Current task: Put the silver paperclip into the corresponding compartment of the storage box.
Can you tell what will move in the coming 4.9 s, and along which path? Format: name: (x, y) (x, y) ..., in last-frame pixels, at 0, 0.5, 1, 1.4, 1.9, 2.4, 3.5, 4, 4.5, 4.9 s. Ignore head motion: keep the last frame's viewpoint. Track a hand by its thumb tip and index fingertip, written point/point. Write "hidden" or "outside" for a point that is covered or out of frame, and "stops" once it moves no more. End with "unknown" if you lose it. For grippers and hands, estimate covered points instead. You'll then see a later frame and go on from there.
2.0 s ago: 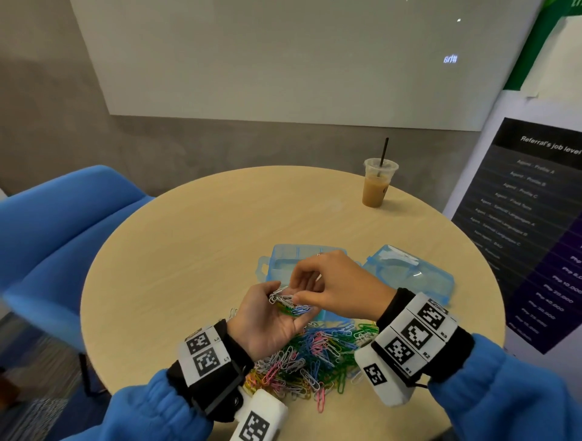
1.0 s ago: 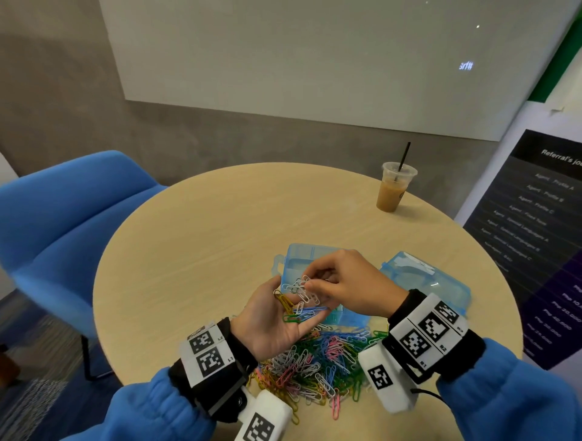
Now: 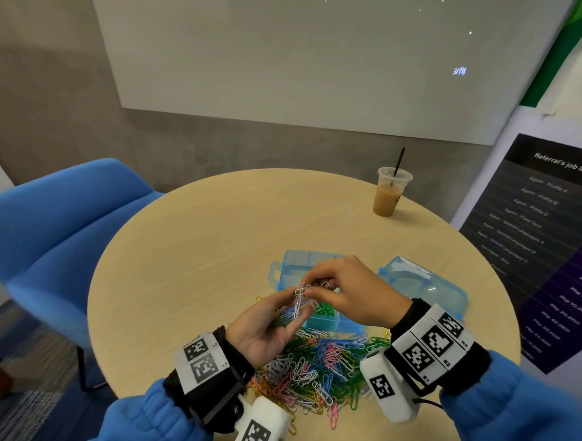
handful of yellow, blue and green paperclips: (287, 315) (283, 306) (281, 306) (281, 304) (280, 302) (271, 298) (283, 303) (282, 303) (275, 299) (278, 297)
bunch of silver paperclips: (301, 297) (326, 245) (310, 271) stops
silver paperclip: hidden hidden hidden (293, 301) (303, 270) hidden hidden hidden hidden hidden
blue paperclip: hidden hidden hidden hidden hidden hidden (297, 308) (311, 271) hidden hidden
left hand: (301, 288)/(312, 292) (284, 285)/(299, 285) (278, 275)/(301, 283) (270, 265)/(313, 290) (267, 270)/(307, 289) (264, 267)/(303, 283) (272, 270)/(319, 289) (267, 269)/(308, 289) (260, 266)/(299, 282) (260, 261)/(302, 282)
right hand: (302, 288)/(298, 288) (328, 242)/(328, 246) (322, 248)/(317, 245) (288, 294)/(301, 299) (306, 263)/(314, 270) (280, 309)/(280, 308) (288, 295)/(289, 296) (311, 254)/(310, 255) (351, 270)/(351, 276) (320, 253)/(315, 249)

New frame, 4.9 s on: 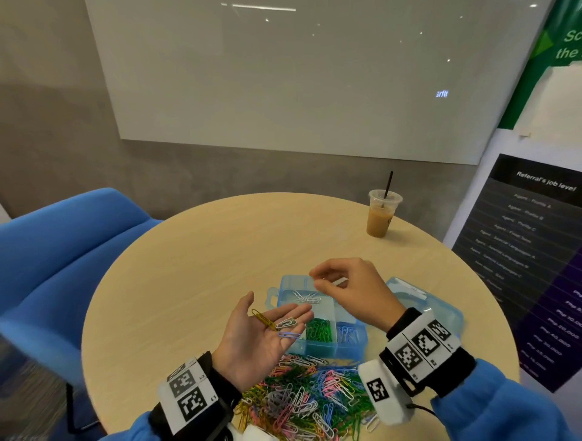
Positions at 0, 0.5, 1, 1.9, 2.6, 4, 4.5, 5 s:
handful of yellow, blue and green paperclips: (276, 325) (277, 327) (277, 328) (263, 321) hidden hidden hidden hidden
left hand: (257, 289)/(299, 309) (266, 293)/(313, 316) (264, 295)/(304, 314) (256, 287)/(287, 296) (330, 258)/(333, 262) (290, 323)/(285, 337) (291, 316)/(298, 328) (294, 323)/(291, 330)
right hand: (315, 279)/(310, 275) (292, 316)/(292, 319) (309, 278)/(309, 279) (316, 291)/(315, 295) (370, 305)/(367, 310) (352, 347)/(352, 356) (340, 338)/(338, 347) (338, 340)/(337, 346)

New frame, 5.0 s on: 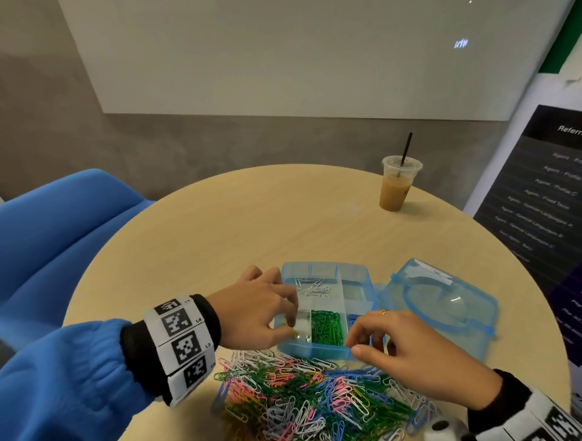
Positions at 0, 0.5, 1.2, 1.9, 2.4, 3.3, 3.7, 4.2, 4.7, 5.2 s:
handful of silver and green paperclips: hidden hidden hidden hidden (322, 401) (306, 365) (301, 356) (308, 353) (304, 344) (298, 342)
few green paperclips: hidden hidden hidden hidden hidden hidden (302, 364) (312, 360) (308, 353) (322, 302)
left hand: (295, 327)/(294, 329) (288, 340)/(299, 323) (312, 431)/(329, 440) outside (320, 398)/(337, 412) (309, 326)/(352, 343) (302, 323)/(341, 329) (295, 305)/(351, 326) (304, 316)/(333, 326) (299, 319)/(339, 326)
right hand: (349, 346)/(347, 353) (352, 345)/(349, 352) outside/(368, 421) (350, 429)/(335, 398) (345, 382)/(340, 370) (322, 367)/(312, 356) (362, 302)/(357, 306) (320, 339)/(314, 338) (313, 348)/(317, 352) (330, 299)/(329, 306)

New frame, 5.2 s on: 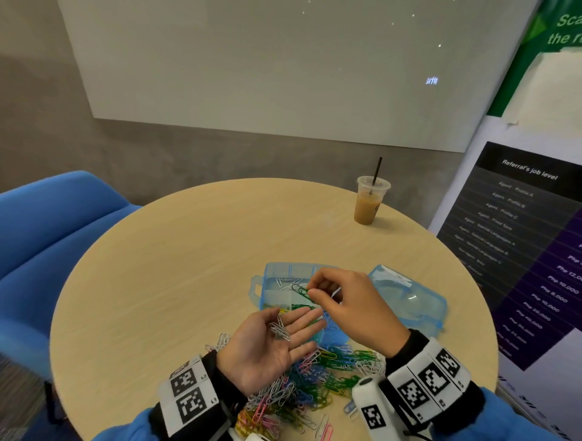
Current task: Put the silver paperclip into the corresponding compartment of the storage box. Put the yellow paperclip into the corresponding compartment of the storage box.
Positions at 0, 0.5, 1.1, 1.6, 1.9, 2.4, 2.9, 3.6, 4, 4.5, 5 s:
handful of silver and green paperclips: (279, 329) (285, 323) (291, 315) (266, 312) (251, 297) hidden hidden hidden hidden hidden hidden
left hand: (281, 309)/(315, 315) (271, 294)/(311, 305) (285, 304)/(308, 303) (263, 294)/(285, 290) (243, 279)/(269, 275) (258, 221)/(269, 250) (273, 332)/(280, 327) (285, 403)/(285, 358) (281, 369)/(284, 361) (279, 343)/(285, 342) (329, 358)/(332, 352)
right hand: (309, 289)/(307, 295) (278, 338)/(275, 331) (304, 288)/(302, 287) (310, 287)/(302, 285) (304, 310)/(294, 316) (316, 298)/(309, 293) (346, 359)/(343, 350) (382, 394)/(382, 335) (354, 370)/(357, 351) (320, 356)/(311, 354) (340, 332)/(293, 343)

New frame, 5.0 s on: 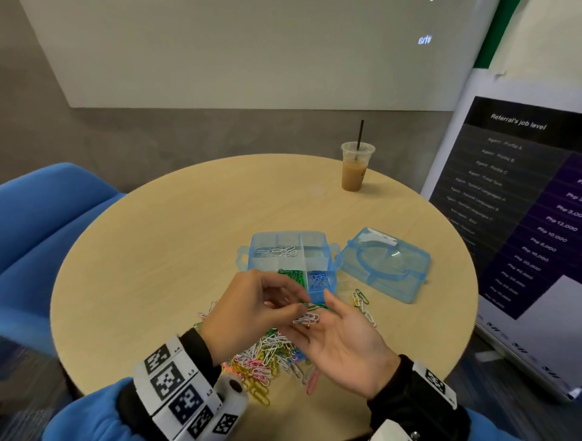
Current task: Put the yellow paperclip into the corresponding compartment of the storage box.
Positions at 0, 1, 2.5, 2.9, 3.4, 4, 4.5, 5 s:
small bunch of silver paperclips: (307, 318) (325, 311) (326, 285) hidden hidden hidden hidden hidden
green paperclip: (314, 307) (287, 260) hidden hidden hidden hidden hidden hidden
left hand: (308, 309)/(310, 304) (279, 260)/(280, 258) (306, 254)/(308, 239) (319, 260)/(319, 260) (279, 255)/(279, 255) (272, 352)/(258, 317) (251, 316)/(267, 305) (288, 287)/(283, 291)
right hand: (320, 288)/(276, 300) (343, 272)/(304, 285) (378, 263)/(322, 268) (388, 250)/(328, 260) (364, 259)/(334, 264) (357, 265)/(340, 272) (349, 274)/(334, 280) (324, 293)/(294, 311)

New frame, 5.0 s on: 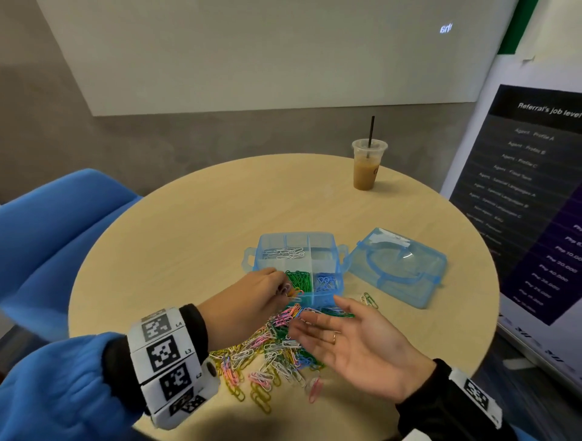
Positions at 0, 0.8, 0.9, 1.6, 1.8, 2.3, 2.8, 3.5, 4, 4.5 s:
handful of pink, yellow and silver paperclips: (291, 292) (351, 322) (351, 322) (352, 324) (350, 326) (356, 320) (362, 311) (354, 321) (364, 325) (361, 321)
few silver paperclips: hidden (334, 318) (332, 316) (318, 299) (305, 268) (289, 251) stops
left hand: (291, 292)/(287, 296) (338, 328)/(350, 310) (336, 322)/(344, 309) (312, 291)/(319, 289) (303, 267)/(307, 263) (282, 226)/(284, 223) (344, 302)/(344, 294) (336, 318)/(334, 312) (371, 328)/(370, 326) (374, 324)/(364, 323)
right hand: (328, 298)/(297, 316) (365, 273)/(309, 293) (365, 273)/(305, 294) (342, 284)/(304, 298) (342, 287)/(303, 302) (346, 284)/(308, 295) (378, 265)/(320, 284) (368, 272)/(322, 290) (371, 269)/(324, 285) (364, 270)/(321, 282)

